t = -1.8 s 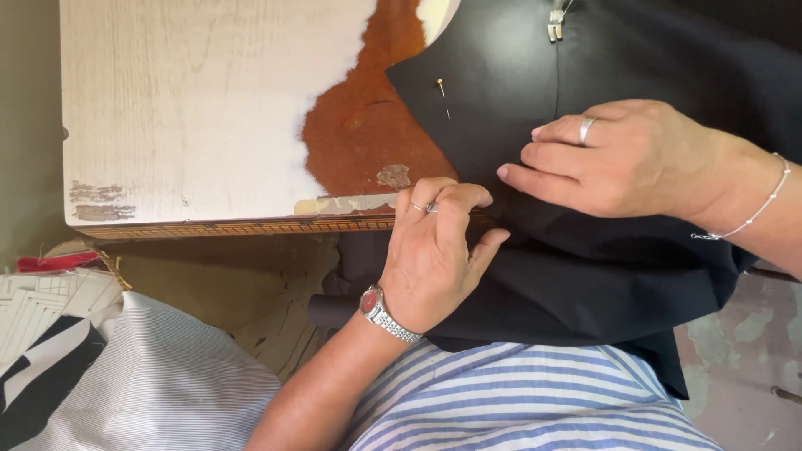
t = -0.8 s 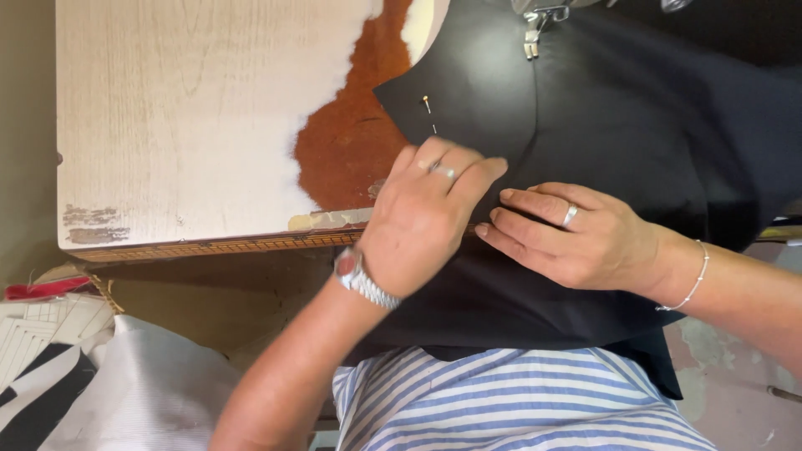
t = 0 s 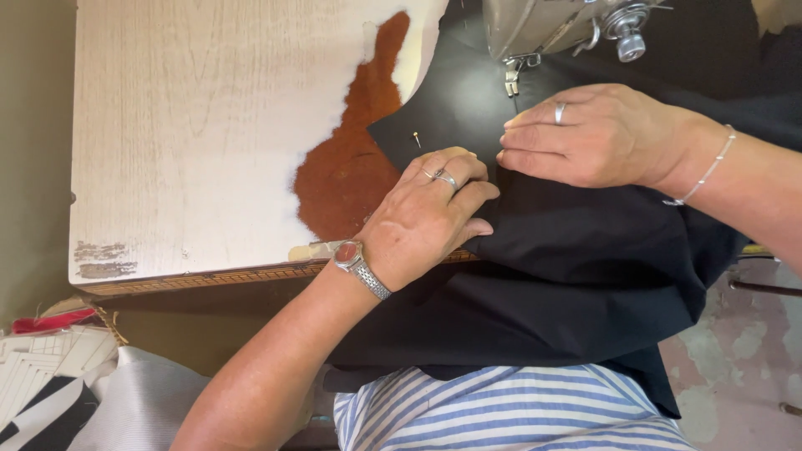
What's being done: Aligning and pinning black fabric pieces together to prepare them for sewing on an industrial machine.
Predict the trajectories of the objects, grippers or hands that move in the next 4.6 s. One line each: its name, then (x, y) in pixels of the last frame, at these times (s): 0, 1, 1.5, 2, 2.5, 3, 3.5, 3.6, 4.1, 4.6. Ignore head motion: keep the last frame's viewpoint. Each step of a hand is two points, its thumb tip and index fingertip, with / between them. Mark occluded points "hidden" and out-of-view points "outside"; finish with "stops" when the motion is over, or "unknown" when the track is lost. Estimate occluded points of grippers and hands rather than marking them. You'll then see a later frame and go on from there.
large black fabric piece: (564, 213) (575, 210) (576, 221) (581, 152) (584, 175) (586, 170) (586, 163) (588, 161) (579, 125) (573, 181)
left hand: (488, 228)/(490, 191) (491, 221)/(507, 197) (489, 221)/(486, 207) (488, 228)/(506, 175) (488, 230)/(514, 171) (494, 214)/(517, 150) (497, 184)/(515, 121) (496, 182)/(513, 120) (497, 180)/(510, 144) (497, 175)/(484, 165)
right hand: (506, 153)/(509, 154) (530, 134)/(512, 134) (520, 157)/(511, 160) (528, 249)/(518, 231) (660, 119)/(704, 62) (681, 42)/(658, 45) (707, 28)/(665, 33) (699, 43)/(664, 37) (549, 192)/(546, 170) (517, 101)/(517, 107)

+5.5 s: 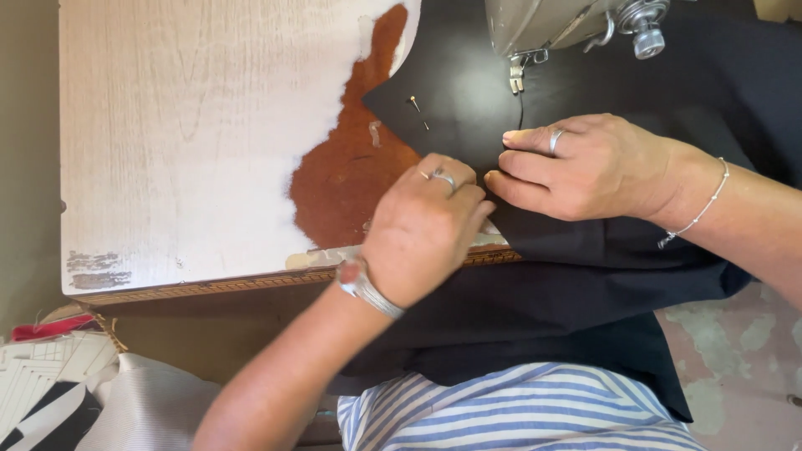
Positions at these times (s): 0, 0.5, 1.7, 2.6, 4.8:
large black fabric piece: (576, 232) (585, 232) (577, 193) (569, 214) (621, 124)
left hand: (489, 194)/(469, 205) (489, 176)/(477, 206) (496, 190)/(512, 155) (494, 197)/(513, 135) (516, 180)/(513, 121)
right hand: (496, 169)/(503, 176) (497, 167)/(509, 174) (557, 109)/(546, 114) (530, 171)/(516, 148) unknown

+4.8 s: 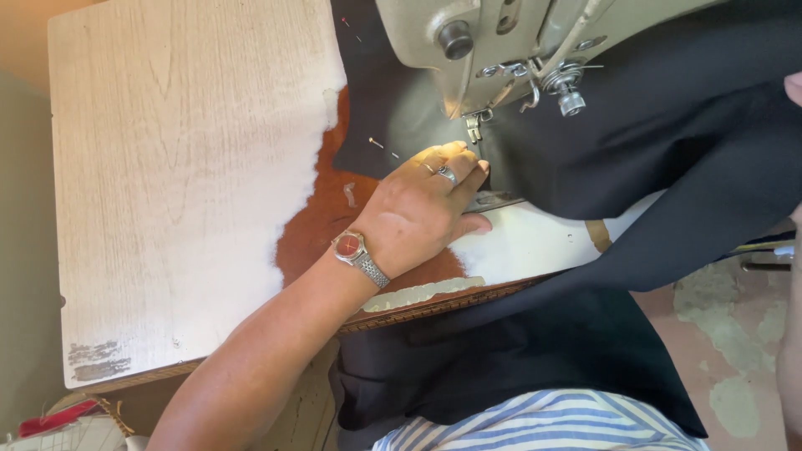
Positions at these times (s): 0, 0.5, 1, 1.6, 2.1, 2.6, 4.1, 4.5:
large black fabric piece: (576, 163) (591, 158) (585, 154) (378, 74) (305, 197) (297, 212) (284, 215) (304, 214)
left hand: (490, 224)/(479, 170) (491, 240)/(480, 155) (485, 226)/(459, 161) (403, 125)/(355, 97) (470, 268)/(433, 228) (492, 276)/(487, 195) (402, 215)/(415, 234) (504, 267)/(492, 220)

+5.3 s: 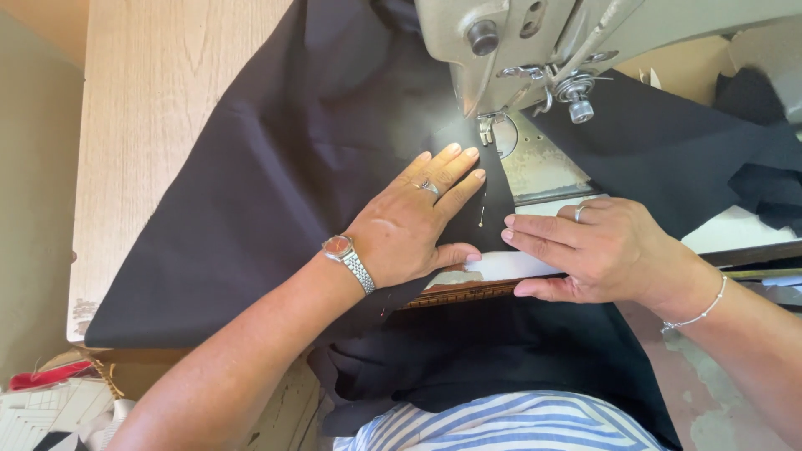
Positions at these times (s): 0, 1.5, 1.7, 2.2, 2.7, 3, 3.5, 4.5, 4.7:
large black fabric piece: (307, 169) (302, 218) (311, 229) (280, 151) (272, 137) (272, 129) (279, 123) (357, 258) (365, 278)
left hand: (478, 256)/(477, 173) (431, 149)/(456, 139) (424, 130)/(431, 131) (439, 248)/(473, 179) (435, 238)/(475, 167) (438, 220)/(473, 153) (445, 201)/(469, 140) (462, 240)/(475, 164) (454, 251)/(481, 178)
right hand: (511, 286)/(509, 235) (507, 240)/(501, 171) (508, 239)/(499, 171) (508, 243)/(505, 179) (497, 236)/(499, 167) (495, 224)/(501, 157) (500, 227)/(512, 176) (463, 311)/(466, 279) (495, 358)/(475, 343)

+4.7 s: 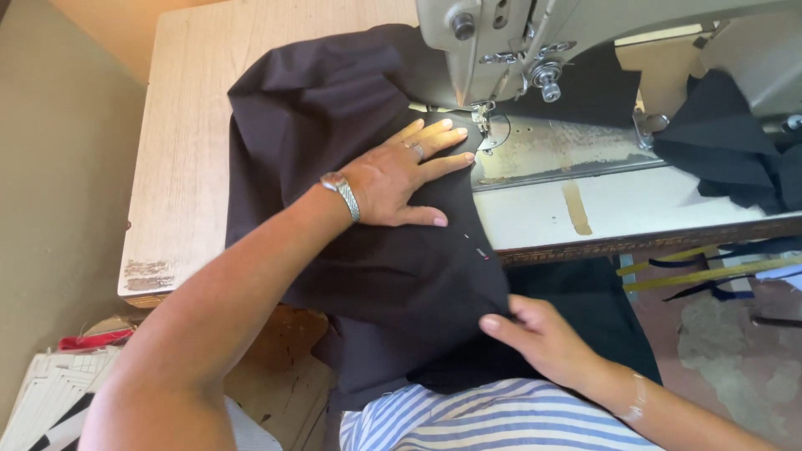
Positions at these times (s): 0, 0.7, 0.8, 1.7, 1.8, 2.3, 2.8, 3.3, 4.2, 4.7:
large black fabric piece: (370, 244) (374, 206) (374, 202) (359, 124) (354, 115) (355, 159) (352, 151) (348, 124) (384, 127) (362, 154)
red-headed pin: (480, 252) (480, 252) (480, 252) (480, 252) (480, 252) (480, 252) (480, 252) (482, 162) outside hidden
left hand: (447, 220)/(472, 158) (495, 250)/(488, 186) (486, 268)/(493, 197) (443, 219)/(479, 154) (435, 212)/(476, 153) (482, 253)/(482, 175) (464, 233)/(476, 160) (455, 213)/(473, 144) (436, 214)/(466, 144) (484, 264)/(482, 196)
right hand: (484, 321)/(468, 312) (546, 252)/(538, 225) (525, 251)/(522, 224) (498, 261)/(521, 187) (491, 257)/(515, 185) (504, 260)/(513, 218) (477, 262)/(501, 210) (516, 151)/(490, 155) outside (598, 265)/(591, 233)

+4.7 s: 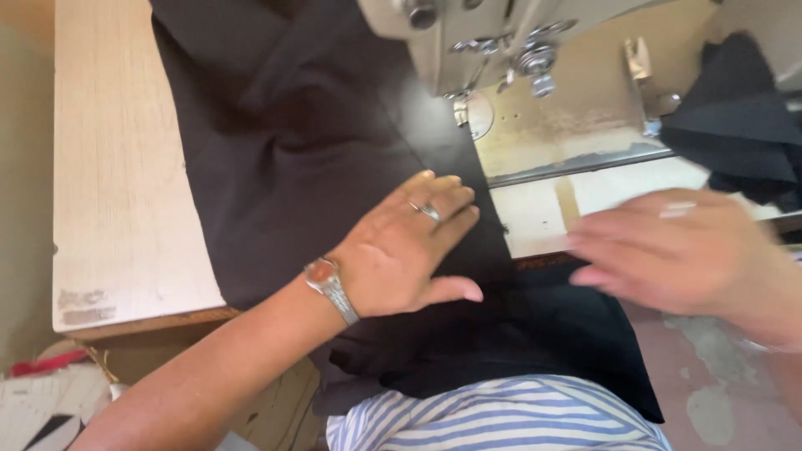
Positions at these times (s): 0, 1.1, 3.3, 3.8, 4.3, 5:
large black fabric piece: (326, 163) (317, 143) (238, 12) (238, 9) (176, 157) (205, 110)
left hand: (477, 290)/(472, 205) (447, 270)/(464, 174) (400, 58)/outside (367, 37)/outside (295, 274)/(306, 230) (352, 152)/(350, 97)
right hand: (602, 272)/(594, 236) (478, 236)/(481, 205) unknown

